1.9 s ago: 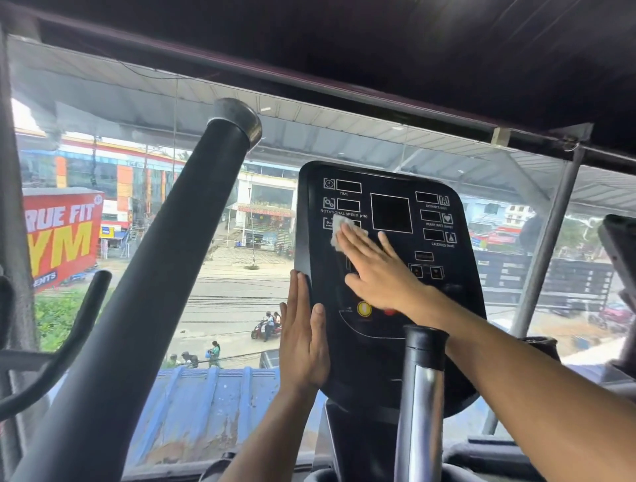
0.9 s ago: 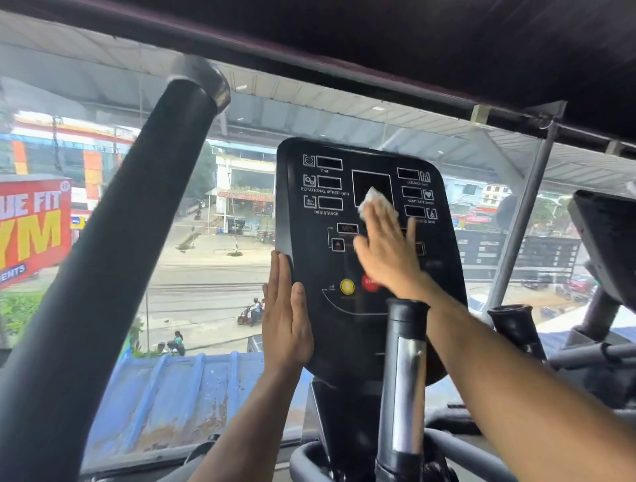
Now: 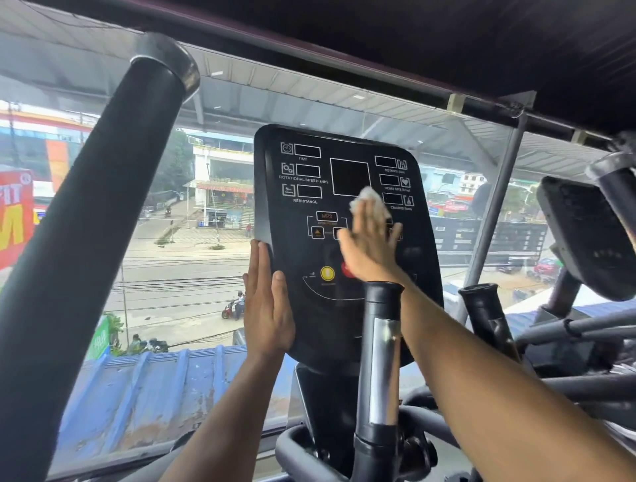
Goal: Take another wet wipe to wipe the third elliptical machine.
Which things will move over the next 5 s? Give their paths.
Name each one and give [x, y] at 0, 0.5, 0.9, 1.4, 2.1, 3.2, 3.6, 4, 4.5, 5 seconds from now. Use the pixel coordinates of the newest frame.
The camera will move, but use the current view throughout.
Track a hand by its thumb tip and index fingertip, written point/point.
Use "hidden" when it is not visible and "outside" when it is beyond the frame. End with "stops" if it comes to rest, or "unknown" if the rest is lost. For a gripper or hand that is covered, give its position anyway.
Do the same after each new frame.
white wet wipe: [369, 200] [370, 220] [380, 238] [414, 261] [428, 276] [414, 322] [423, 324] [394, 329] [334, 331] [338, 330]
left hand: [274, 273]/[262, 245] [274, 273]/[261, 245] [280, 272]/[262, 244] [303, 277]/[265, 241] [297, 274]/[265, 241] [287, 276]/[262, 244] [286, 274]/[263, 244] [285, 274]/[261, 245] [284, 273]/[262, 245] [310, 307]/[280, 266]
right hand: [346, 229]/[363, 200] [364, 263]/[373, 227] [349, 275]/[366, 240] [399, 295]/[409, 262] [402, 306]/[423, 277] [394, 363]/[412, 323] [395, 365]/[418, 328] [382, 385]/[389, 333] [339, 392]/[341, 340] [342, 397]/[338, 340]

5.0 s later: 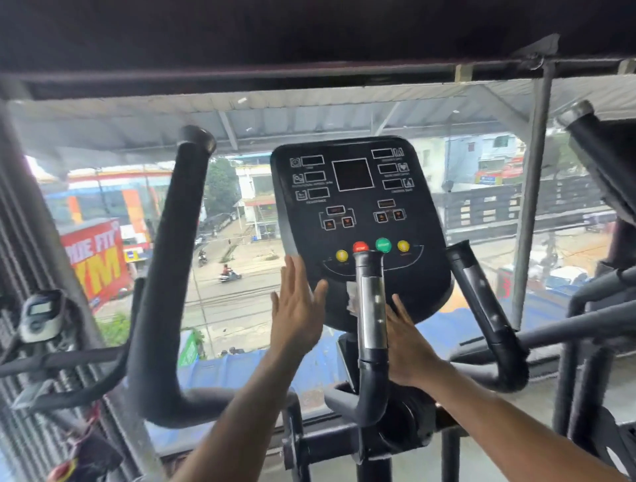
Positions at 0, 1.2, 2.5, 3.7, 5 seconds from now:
white wet wipe: [353, 297] [285, 220] [278, 206] [286, 243] [338, 309]
left hand: [321, 279]/[297, 254] [229, 240]/[178, 160] [213, 236]/[168, 162] [212, 235]/[167, 167] [299, 290]/[304, 228]
right hand: [361, 347]/[355, 306] [299, 258]/[287, 225] [297, 229]/[272, 215] [332, 265]/[287, 255] [354, 352]/[338, 319]

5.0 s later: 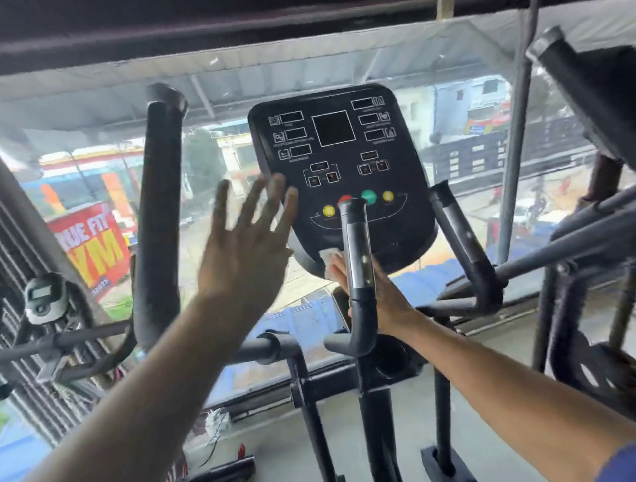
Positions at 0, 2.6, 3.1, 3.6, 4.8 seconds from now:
white wet wipe: [330, 261] [426, 210] [384, 262] [330, 253] [345, 118]
right hand: [348, 298]/[331, 270] [426, 223]/[422, 227] [373, 311]/[375, 270] [332, 301]/[317, 272] [331, 142]/[340, 118]

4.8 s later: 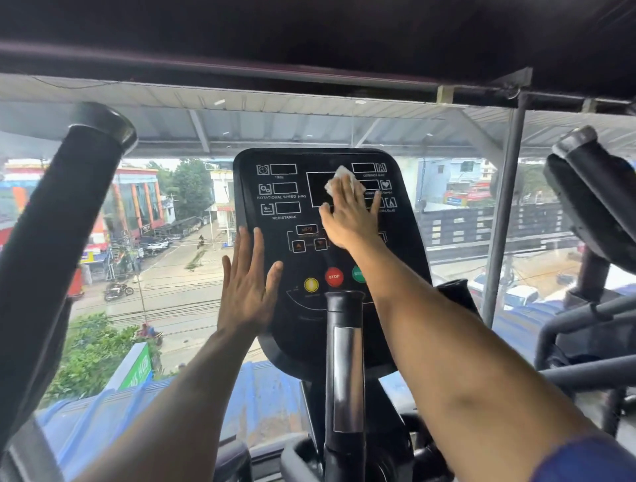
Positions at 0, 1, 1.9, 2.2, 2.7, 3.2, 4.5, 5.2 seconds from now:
white wet wipe: [344, 180] hidden [387, 290] [333, 290] [141, 144] [84, 161] [134, 147] [67, 123]
left hand: [276, 262]/[255, 230] [279, 262]/[255, 231] [241, 370]/[221, 298] [170, 479]/[168, 360] [27, 413]/outside outside [59, 397]/outside [44, 463]/outside
right hand: [325, 204]/[338, 179] [417, 240]/[419, 243] [408, 292]/[389, 264] [370, 310]/[344, 267] [165, 173]/[137, 125] [121, 171]/[75, 147] [130, 128]/[101, 138] [110, 139]/[80, 116]

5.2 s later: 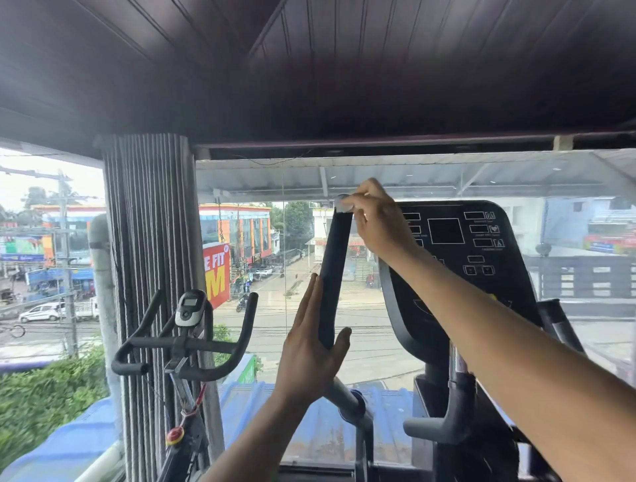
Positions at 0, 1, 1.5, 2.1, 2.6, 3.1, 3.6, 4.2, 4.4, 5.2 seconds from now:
white wet wipe: [343, 205] [338, 207] [340, 217] [338, 209] [336, 210] [336, 216] [343, 214] [356, 231] [356, 231] [336, 235]
left hand: [347, 328]/[320, 272] [339, 321]/[317, 277] [343, 323]/[321, 279] [356, 339]/[322, 285] [347, 336]/[318, 289] stops
right hand: [357, 210]/[347, 202] [349, 208]/[342, 204] [347, 219]/[340, 217] [346, 208]/[337, 210] [346, 204]/[336, 209] [348, 215]/[338, 217] [355, 219]/[349, 216] [345, 240]/[349, 229] [344, 240]/[349, 234] [340, 238]/[328, 235]

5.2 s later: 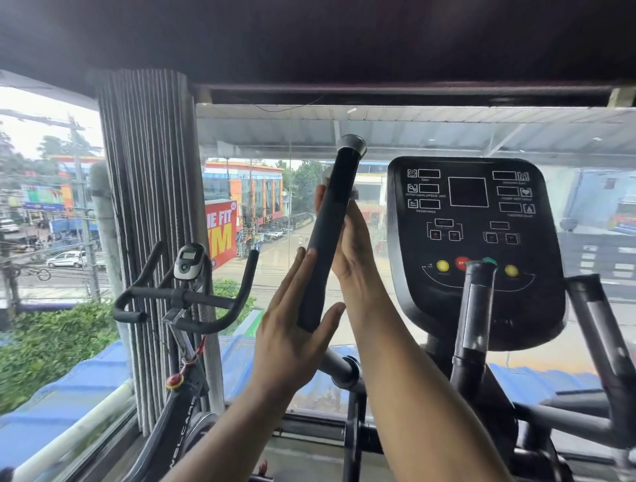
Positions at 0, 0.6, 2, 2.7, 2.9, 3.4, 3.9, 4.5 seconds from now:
white wet wipe: [338, 184] [360, 208] [321, 229] [312, 191] [299, 244] [298, 255] [303, 288] [351, 290]
left hand: [337, 304]/[311, 248] [338, 303]/[312, 248] [332, 308]/[300, 264] [334, 317]/[294, 268] [331, 328]/[289, 278] [329, 339]/[288, 284] [273, 320]/[256, 270] [343, 198]/[363, 163]
right hand: [343, 187]/[329, 184] [357, 206]/[354, 201] [333, 235]/[316, 228] [318, 188]/[322, 194] [296, 240]/[307, 245] [305, 247]/[305, 252] [320, 286]/[301, 284] [357, 288]/[348, 272]

